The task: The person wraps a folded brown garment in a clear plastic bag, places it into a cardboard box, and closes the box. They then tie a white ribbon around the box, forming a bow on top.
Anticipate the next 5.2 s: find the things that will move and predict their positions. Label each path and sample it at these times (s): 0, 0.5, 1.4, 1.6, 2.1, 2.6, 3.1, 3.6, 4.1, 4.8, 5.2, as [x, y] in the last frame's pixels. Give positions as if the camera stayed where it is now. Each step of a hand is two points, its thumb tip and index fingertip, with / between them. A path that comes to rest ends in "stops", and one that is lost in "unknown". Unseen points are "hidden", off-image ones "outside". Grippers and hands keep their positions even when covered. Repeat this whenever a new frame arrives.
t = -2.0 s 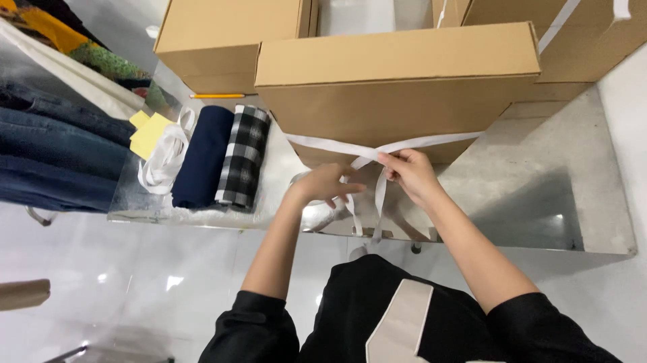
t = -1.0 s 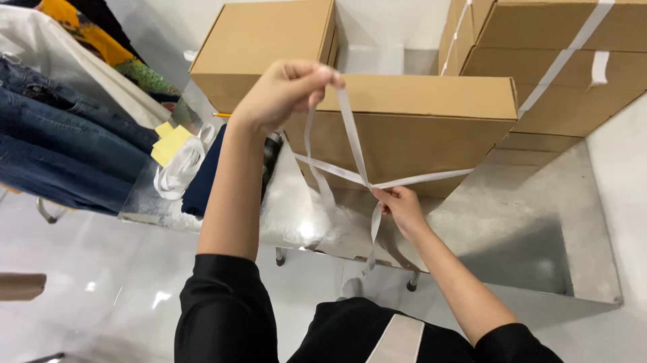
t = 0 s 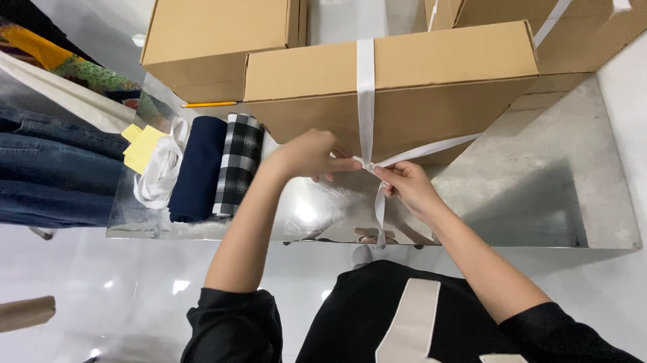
flat cardboard box: [389, 96] [389, 96] [389, 96] [389, 96] [389, 96] [389, 96] [389, 96] [392, 91] [390, 96] [342, 116] [327, 139]
white ribbon strip: [368, 164] [366, 171] [369, 154] [371, 148] [371, 137] [370, 139] [375, 140] [376, 137] [374, 139] [299, 163] [292, 173]
left hand: [359, 169]/[349, 160] [360, 163]/[365, 163] [365, 155]/[366, 149] [363, 114]/[361, 114] [376, 30]/[370, 25] [368, 36]/[380, 35] [371, 36]/[368, 52] [398, 106]/[387, 41] [392, 103]/[383, 46] [253, 128]/[275, 54] [251, 181]/[274, 95]
right hand: [373, 168]/[376, 170] [375, 172]/[378, 171] [375, 159]/[376, 161] [375, 153]/[377, 156] [376, 145]/[375, 152] [374, 153]/[374, 153] [372, 162]/[370, 163] [364, 157]/[366, 161] [365, 172]/[362, 175] [376, 168]/[385, 144] [376, 107]/[378, 89]

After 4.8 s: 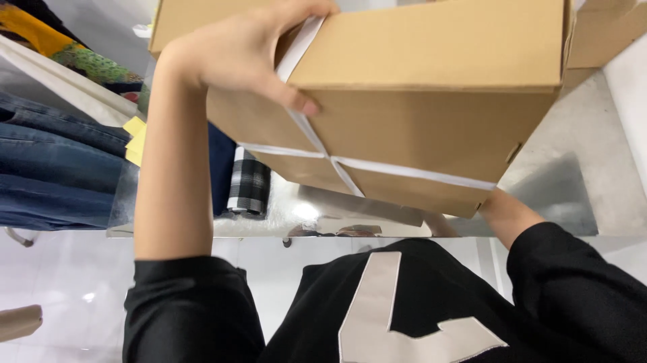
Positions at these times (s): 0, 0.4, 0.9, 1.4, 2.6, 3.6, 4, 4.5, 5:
flat cardboard box: [374, 109] [359, 133] [386, 153] [405, 146] [415, 146] stops
white ribbon strip: [330, 157] [323, 167] [378, 110] [400, 134] [412, 141] [413, 142] [413, 143] [412, 137] [409, 134]
left hand: [312, 112]/[335, 33] [303, 170]/[334, 77] [355, 191]/[388, 130] [405, 205]/[424, 195] [410, 171]/[388, 159] [395, 64]/[385, 65] [394, 41]/[384, 41] [387, 58]/[383, 48] [416, 130]/[399, 111]
right hand: [398, 164]/[405, 141] [402, 101]/[403, 84] [422, 62]/[418, 61] [429, 107]/[422, 96] [439, 174]/[429, 165] [438, 165]/[429, 160] [437, 163]/[431, 159] [435, 168]/[428, 164] [435, 135]/[426, 133]

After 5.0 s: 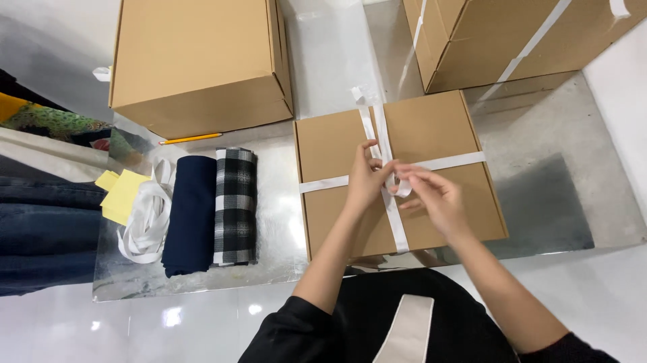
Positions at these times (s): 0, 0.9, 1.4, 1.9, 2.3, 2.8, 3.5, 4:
white ribbon strip: [386, 171] [383, 177] [387, 181] [390, 183] [396, 186] [393, 179] stops
left hand: [394, 164]/[375, 144] [386, 209]/[381, 204] [402, 215]/[386, 203] [399, 218]/[380, 202] [397, 220]/[380, 203] [397, 211]/[381, 196] [396, 206]/[381, 193] [390, 199]/[381, 198]
right hand: [412, 177]/[403, 174] [378, 112]/[372, 109] [391, 114]/[384, 118] [397, 119]/[384, 120] [424, 186]/[410, 180] [422, 259]/[420, 251] [442, 196]/[435, 190] [359, 110]/[371, 114]

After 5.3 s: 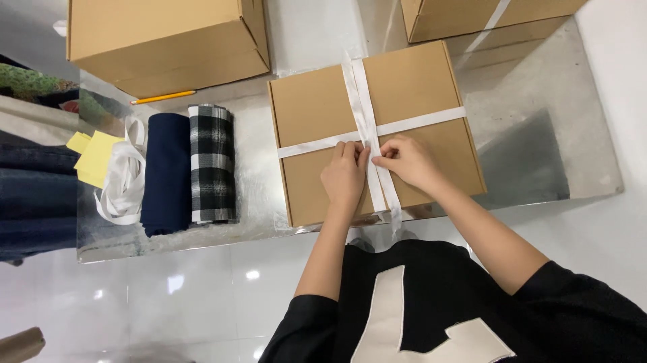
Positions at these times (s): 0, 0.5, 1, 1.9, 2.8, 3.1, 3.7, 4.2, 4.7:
white ribbon strip: [368, 132] [369, 133] [359, 131] [355, 134] [362, 135] [366, 130] [372, 131] [371, 139] [382, 142]
left hand: [367, 150]/[358, 155] [363, 146]/[355, 151] [362, 146]/[354, 149] [353, 147]/[354, 142] [367, 150]/[368, 147] [366, 152]/[365, 136] [377, 152]/[374, 153] [380, 173]/[377, 168] [385, 189]/[359, 172]
right hand: [375, 163]/[380, 157] [382, 169]/[381, 167] [392, 95]/[394, 89] [376, 68]/[374, 70] [387, 114]/[391, 99] [383, 153]/[375, 137] [392, 156]/[385, 135] [396, 178]/[396, 178] [418, 228]/[420, 229]

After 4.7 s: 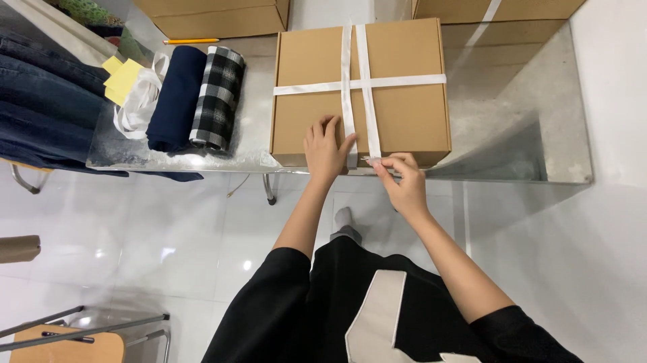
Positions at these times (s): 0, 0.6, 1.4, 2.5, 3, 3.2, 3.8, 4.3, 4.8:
left hand: [356, 136]/[337, 119] [356, 128]/[338, 110] [355, 122]/[345, 111] [343, 129]/[352, 118] [325, 116]/[335, 104] [335, 119]/[344, 114] [331, 95]/[339, 87] [352, 69]/[342, 68] [346, 44]/[334, 38]
right hand: [375, 165]/[376, 167] [376, 170]/[371, 169] [348, 60]/[346, 60] [358, 133]/[347, 133] [351, 113]/[345, 113] [351, 114]/[344, 115] [346, 119]/[343, 118] [345, 104]/[350, 97] [350, 30]/[366, 42]

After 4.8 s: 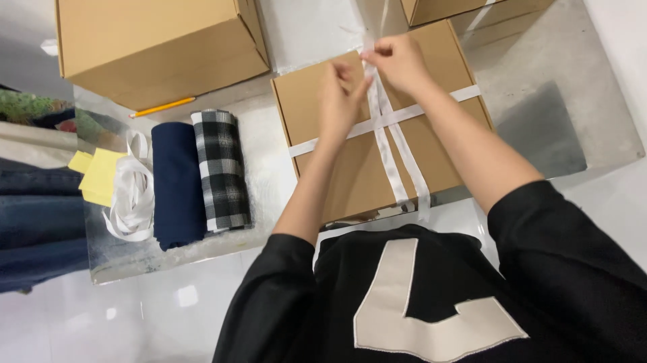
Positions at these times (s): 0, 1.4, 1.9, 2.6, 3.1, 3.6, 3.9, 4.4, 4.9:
white ribbon strip: [382, 121] [392, 112] [390, 110] [385, 110] [388, 124] [387, 125] [387, 127] [382, 130] [378, 133]
left hand: [370, 78]/[352, 73] [404, 112]/[385, 115] [398, 119]/[392, 115] [371, 125]/[380, 102] [373, 139]/[382, 127] [375, 137]/[384, 127] [376, 139]/[385, 127] [373, 140]/[357, 132] [363, 140]/[363, 142]
right hand: [360, 53]/[385, 65] [368, 47]/[364, 55] [365, 44]/[360, 55] [412, 27]/[411, 40] [448, 110]/[441, 116] [421, 129]/[431, 122] [405, 141]/[414, 131] [415, 137]/[412, 145] [417, 138]/[418, 150]

